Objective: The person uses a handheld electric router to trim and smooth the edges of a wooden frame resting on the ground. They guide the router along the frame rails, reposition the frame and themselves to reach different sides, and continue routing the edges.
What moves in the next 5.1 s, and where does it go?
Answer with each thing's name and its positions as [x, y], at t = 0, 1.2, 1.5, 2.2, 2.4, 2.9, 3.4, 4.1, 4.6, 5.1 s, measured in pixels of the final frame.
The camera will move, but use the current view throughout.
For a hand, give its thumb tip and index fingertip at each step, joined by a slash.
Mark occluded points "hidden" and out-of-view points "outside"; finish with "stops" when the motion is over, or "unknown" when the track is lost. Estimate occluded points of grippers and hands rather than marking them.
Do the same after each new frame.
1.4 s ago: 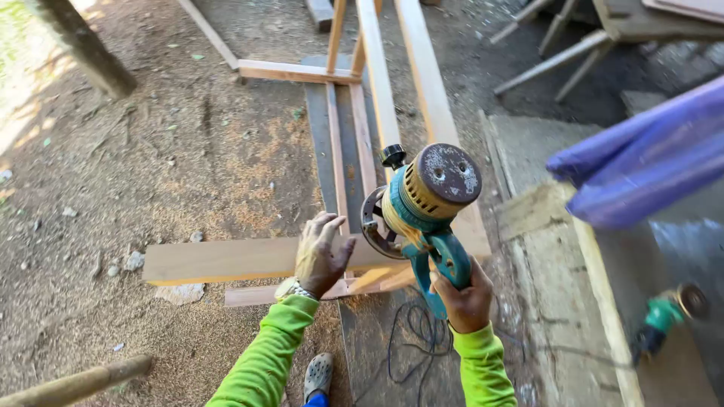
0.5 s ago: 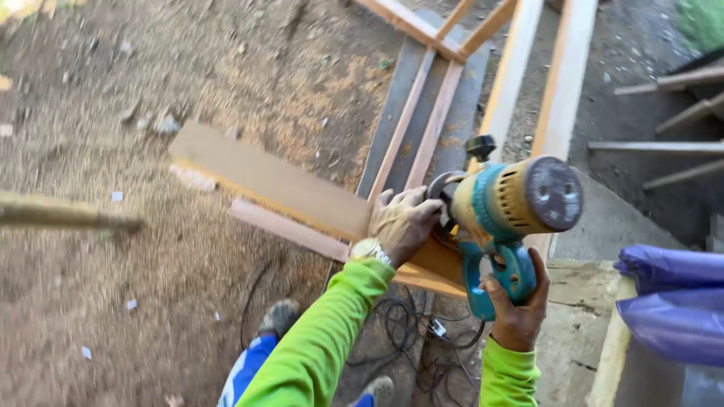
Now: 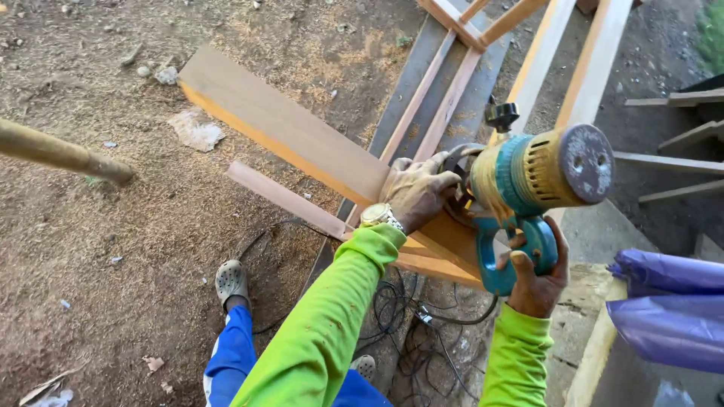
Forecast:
teal and tan electric router: [523, 181] [526, 179] [524, 179] [523, 185] [521, 186] [520, 195] [519, 199] [509, 199] stops
left hand: [453, 196]/[458, 187] [455, 192]/[461, 185] [451, 192]/[460, 185] [452, 197]/[456, 188] [453, 197]/[454, 189] [453, 202]/[453, 193] [453, 209]/[453, 197] [453, 204]/[447, 197] [439, 206]/[437, 197] [440, 222]/[453, 188]
right hand: [514, 251]/[548, 220] [517, 244]/[540, 217] [516, 245]/[536, 218] [507, 251]/[529, 225] [504, 254]/[528, 227] [496, 260]/[519, 237] [493, 264]/[510, 243] [486, 265]/[496, 249] stops

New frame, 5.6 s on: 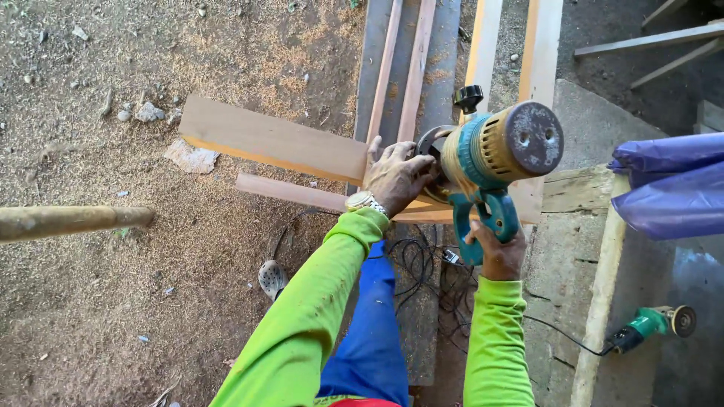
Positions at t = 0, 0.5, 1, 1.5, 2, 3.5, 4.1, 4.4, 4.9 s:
teal and tan electric router: [486, 158] [480, 161] [483, 164] [479, 168] [474, 169] [420, 161] [409, 156] [396, 153] [366, 144]
left hand: [432, 177]/[432, 162] [423, 176]/[427, 166] [422, 179]/[425, 168] [422, 182]/[421, 174] [420, 179]/[415, 172] [376, 175]/[369, 166] [366, 172]/[358, 163] [355, 170]/[347, 162] [328, 166]/[320, 157]
right hand: [476, 223]/[486, 198] [473, 224]/[484, 201] [467, 230]/[477, 209] [465, 234]/[475, 212] [461, 232]/[473, 208] [421, 225]/[431, 197] [411, 221]/[422, 192] [401, 217]/[411, 190] [373, 212]/[381, 183]

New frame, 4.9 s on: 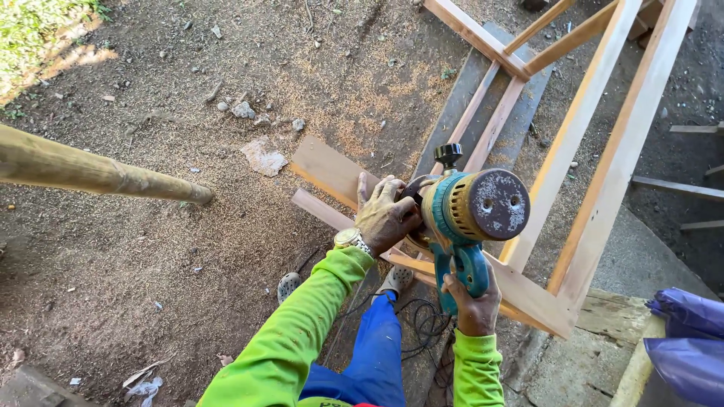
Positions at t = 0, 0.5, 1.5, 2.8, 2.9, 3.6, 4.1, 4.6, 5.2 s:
teal and tan electric router: [460, 215] [428, 196] [389, 170] [381, 143] [380, 140] [375, 125] [368, 116] [363, 114] [387, 208]
left hand: [418, 219]/[412, 209] [386, 206]/[379, 199] [352, 188]/[346, 182] [340, 168]/[337, 162] [339, 167]/[337, 161] [333, 155]/[327, 148] [326, 148]/[320, 140] [327, 151]/[309, 136] [256, 303]/[260, 299]
right hand: [448, 275]/[462, 252] [420, 259]/[434, 236] [386, 233]/[400, 208] [387, 211]/[394, 186] [388, 209]/[394, 184] [385, 196]/[388, 175] [381, 187]/[381, 171] [383, 182]/[382, 168] [403, 279]/[403, 259]

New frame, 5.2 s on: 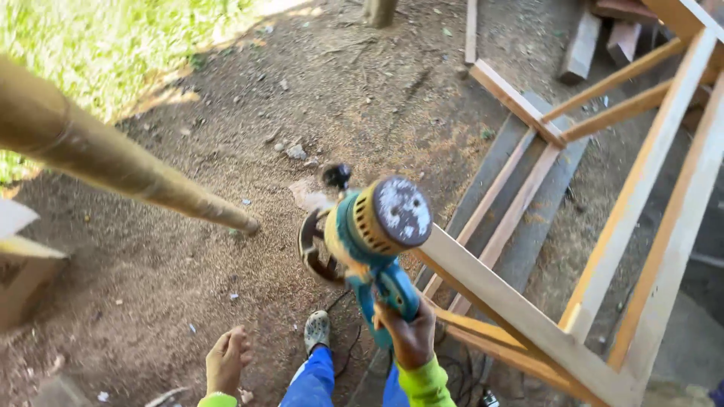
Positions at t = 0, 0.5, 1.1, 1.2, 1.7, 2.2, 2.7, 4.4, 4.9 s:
teal and tan electric router: [368, 234] [410, 322] [456, 385] [455, 376] [456, 347] [481, 404] outside hidden [441, 304]
wooden frame: [566, 215] [566, 215] [580, 266] [576, 262] [585, 254] [585, 271] [594, 260] [582, 213] [509, 225]
left hand: [239, 328]/[244, 325] [322, 194]/[325, 186] [379, 176]/[387, 176] [385, 174]/[392, 174] [414, 181]/[424, 175] [417, 206]/[410, 208] [413, 252]/[404, 259] [495, 288]/[469, 297] [465, 267]/[475, 275]
right hand: [379, 306]/[381, 286] [407, 394]/[427, 361] outside outside outside/[440, 394] outside outside unknown

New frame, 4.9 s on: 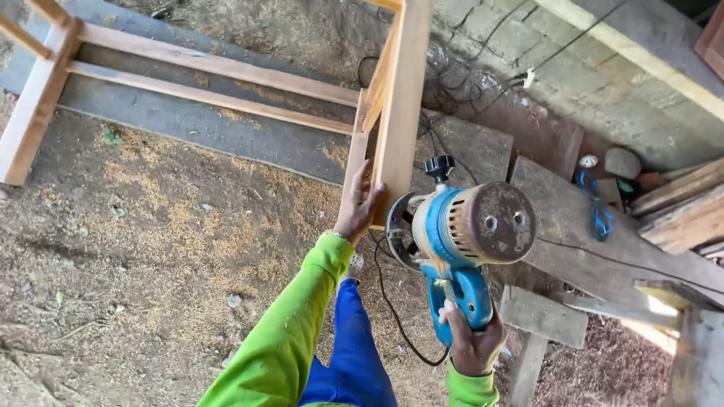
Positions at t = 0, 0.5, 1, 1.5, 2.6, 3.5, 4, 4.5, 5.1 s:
teal and tan electric router: [458, 230] [463, 221] [456, 210] [452, 209] [450, 203] [447, 204] [446, 205] [446, 200] [434, 201]
left hand: [381, 186]/[375, 165] [404, 212]/[399, 190] [399, 203]/[389, 187] [395, 201]/[386, 188] [394, 199]/[384, 187] [393, 202]/[381, 187] [393, 201]/[381, 188] [391, 195]/[379, 184] [368, 181]/[369, 173]
right hand: [453, 303]/[456, 290] [438, 284]/[443, 267] [431, 279]/[437, 263] [426, 279]/[434, 260] [426, 274]/[434, 254] [426, 276]/[433, 260] [423, 276]/[430, 259] [427, 271]/[433, 255] [425, 269]/[431, 250]

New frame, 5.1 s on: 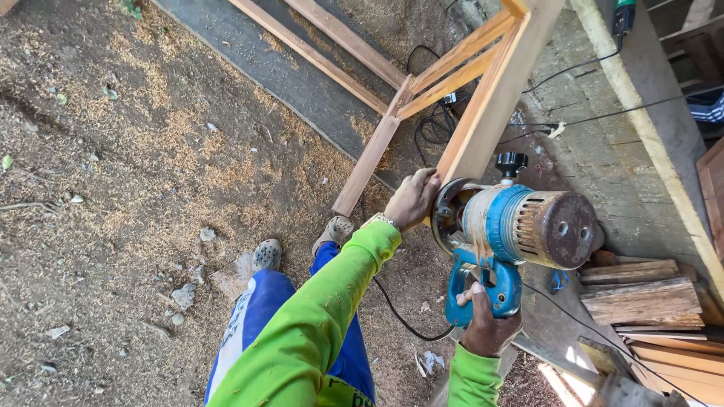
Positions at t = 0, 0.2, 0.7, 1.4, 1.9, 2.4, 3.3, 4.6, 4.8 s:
teal and tan electric router: [512, 226] [510, 227] [516, 215] [519, 210] [528, 202] [534, 193] [543, 173] [570, 120] [578, 110]
left hand: [437, 179]/[435, 171] [432, 188]/[432, 176] [434, 197]/[434, 183] [428, 226]/[423, 206] [428, 233]/[422, 214] [428, 246]/[425, 218] [463, 265]/[432, 203] [451, 274]/[419, 209] [447, 274]/[420, 210]
right hand: [479, 287]/[488, 270] [479, 285]/[489, 265] [486, 276]/[499, 258] [489, 268]/[505, 250] [497, 258]/[507, 248] [503, 249]/[514, 237] [516, 231]/[529, 217] [541, 177]/[557, 160] [546, 167]/[559, 149]

